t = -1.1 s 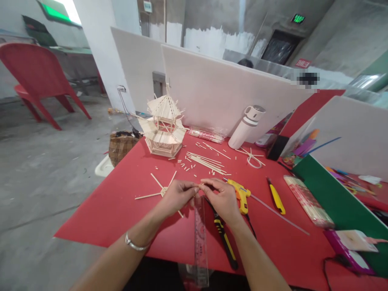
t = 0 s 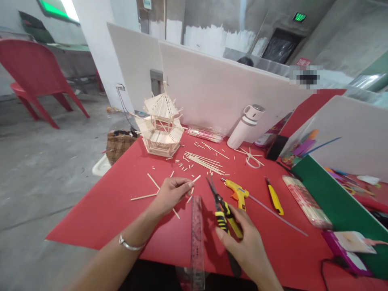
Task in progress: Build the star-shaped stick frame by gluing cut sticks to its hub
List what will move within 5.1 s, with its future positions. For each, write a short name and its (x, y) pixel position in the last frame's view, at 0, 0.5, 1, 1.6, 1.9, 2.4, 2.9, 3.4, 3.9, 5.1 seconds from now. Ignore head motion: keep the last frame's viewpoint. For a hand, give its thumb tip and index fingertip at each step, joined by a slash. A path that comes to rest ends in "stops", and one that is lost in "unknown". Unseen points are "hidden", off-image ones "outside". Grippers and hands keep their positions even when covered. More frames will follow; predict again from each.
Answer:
yellow and black snips: (224, 212) (208, 206) (208, 208) (205, 200) (205, 199) (205, 196) (206, 195) (204, 196) (205, 195) (206, 206)
thin wooden stick: (194, 181) (193, 182) (197, 186) (194, 184) (194, 183) (195, 181) (194, 181) (192, 183) (193, 182) (182, 171)
left hand: (195, 183)/(191, 194) (193, 184)/(189, 196) (196, 189)/(193, 201) (192, 187)/(188, 196) (192, 186)/(188, 196) (192, 184)/(191, 189) (193, 185)/(191, 192) (193, 186)/(190, 196) (194, 186)/(192, 195) (182, 173)/(183, 177)
right hand: (220, 227)/(225, 206) (208, 220)/(206, 198) (209, 223)/(203, 199) (202, 207)/(201, 199) (203, 206)/(201, 195) (203, 202)/(203, 196) (204, 202)/(203, 193) (203, 204)/(202, 192) (203, 203)/(202, 193) (210, 218)/(196, 207)

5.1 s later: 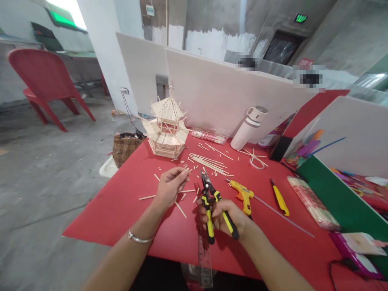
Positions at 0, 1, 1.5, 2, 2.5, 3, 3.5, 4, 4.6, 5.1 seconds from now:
yellow and black snips: (213, 204) (228, 220) (229, 235) stops
thin wooden stick: (189, 171) (188, 172) (189, 179) (188, 182) (190, 186) (189, 184) (189, 184) (189, 184) (189, 184) (193, 182)
short stick piece: hidden hidden (196, 171) (196, 175) (199, 190) stops
left hand: (189, 172)/(190, 176) (187, 174)/(188, 177) (186, 181)/(187, 187) (183, 183)/(183, 188) (186, 186)/(185, 191) (186, 186)/(184, 191) (186, 186)/(184, 191) (187, 186)/(184, 191) (186, 186)/(185, 192) (190, 183)/(188, 192)
right hand: (217, 216)/(202, 205) (226, 223)/(235, 211) (195, 171)/(199, 173) (197, 176)/(200, 178) (203, 186)/(204, 190) (202, 193)/(199, 190) (204, 187)/(200, 185) (202, 188)/(200, 191) (203, 185)/(199, 189) (202, 190)/(200, 188)

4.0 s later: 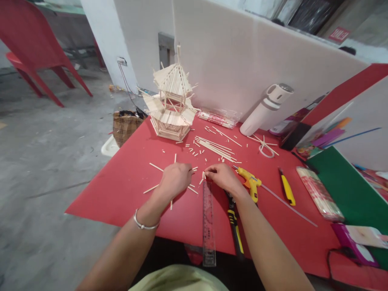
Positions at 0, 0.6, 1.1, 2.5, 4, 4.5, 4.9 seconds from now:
thin wooden stick: (194, 169) (194, 168) (199, 167) (203, 163) (202, 166) (202, 165) (201, 161)
short stick piece: (204, 174) (204, 173) (205, 174) (206, 161) (206, 163) (206, 162) (208, 160)
left hand: (192, 171)/(188, 175) (191, 170)/(189, 176) (196, 168)/(193, 177) (207, 166)/(203, 170) (207, 168)/(203, 175) (205, 167)/(201, 175) (203, 164)/(199, 172)
right hand: (208, 174)/(205, 176) (208, 171)/(205, 175) (208, 176)/(205, 173) (205, 163)/(204, 159) (207, 161)/(206, 162) (207, 162)/(205, 162) (209, 161)/(208, 158)

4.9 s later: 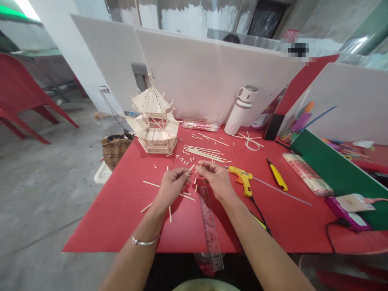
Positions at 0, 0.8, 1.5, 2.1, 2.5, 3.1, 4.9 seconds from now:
yellow and black snips: (257, 221) (243, 214) (247, 215) (250, 220) (240, 216) (235, 220) hidden
thin wooden stick: (190, 169) (195, 171) (200, 178) (199, 176) (203, 179) (210, 187) (212, 188)
left hand: (192, 172)/(191, 180) (198, 175)/(196, 177) (204, 183)/(200, 185) (203, 183)/(198, 186) (204, 184)/(198, 193) (212, 190)/(209, 198) (212, 193)/(202, 205)
right hand: (198, 167)/(197, 165) (241, 227)/(248, 206) (235, 228)/(247, 203) (231, 233)/(224, 195) (226, 235)/(222, 195) (215, 248)/(218, 195) unknown

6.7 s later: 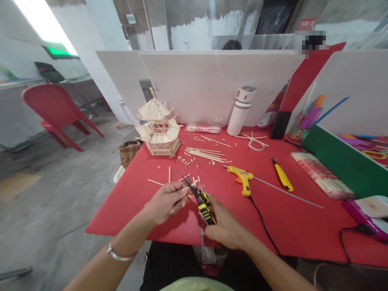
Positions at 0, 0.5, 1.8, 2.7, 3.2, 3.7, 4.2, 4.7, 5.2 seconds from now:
yellow and black snips: (204, 206) hidden (217, 203) (177, 221) stops
thin wooden stick: (191, 186) (186, 185) (181, 186) (161, 201) (178, 176) (179, 174) (180, 174) (181, 176) (182, 179)
short stick piece: hidden hidden (194, 175) (194, 175) (194, 175) (192, 174) (186, 172) (181, 172) (182, 174)
left hand: (191, 188)/(186, 196) (187, 185)/(184, 195) (182, 187)/(182, 187) (158, 203)/(160, 210) (179, 179)/(181, 181) (181, 176)/(183, 180) (181, 175)/(183, 179) (182, 176)/(186, 179) (183, 179)/(187, 183)

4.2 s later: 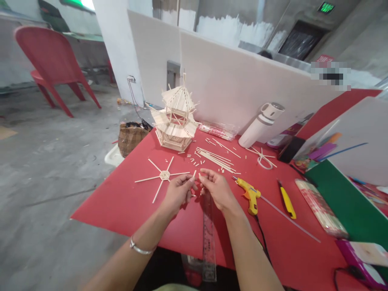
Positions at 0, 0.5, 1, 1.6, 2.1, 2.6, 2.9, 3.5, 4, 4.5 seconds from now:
yellow and black snips: (223, 245) (223, 245) (223, 245) (223, 245) (223, 245) (223, 245) (238, 219) (380, 281) (283, 239) (284, 235)
thin wooden stick: (194, 175) (195, 177) (196, 181) (197, 182) (196, 181) (195, 176) (198, 176) (205, 178) (207, 173) (209, 178)
short stick piece: (200, 174) (198, 174) (198, 176) (199, 177) (198, 176) (201, 182) hidden hidden hidden hidden
left hand: (196, 177)/(196, 181) (198, 179)/(200, 181) (199, 182)/(200, 186) (199, 184)/(200, 193) (199, 183)/(199, 191) (197, 180)/(198, 186) (199, 180)/(199, 183) (209, 186)/(204, 188) (212, 181)/(204, 183) (208, 185)/(205, 191)
right hand: (199, 175)/(198, 173) (199, 173)/(197, 174) (198, 178)/(197, 175) (199, 178)/(200, 177) (198, 176)/(199, 177) (202, 182)/(203, 177) (224, 230)/(239, 206) (273, 229)/(230, 222) (228, 243)/(226, 196) (226, 233)/(226, 190)

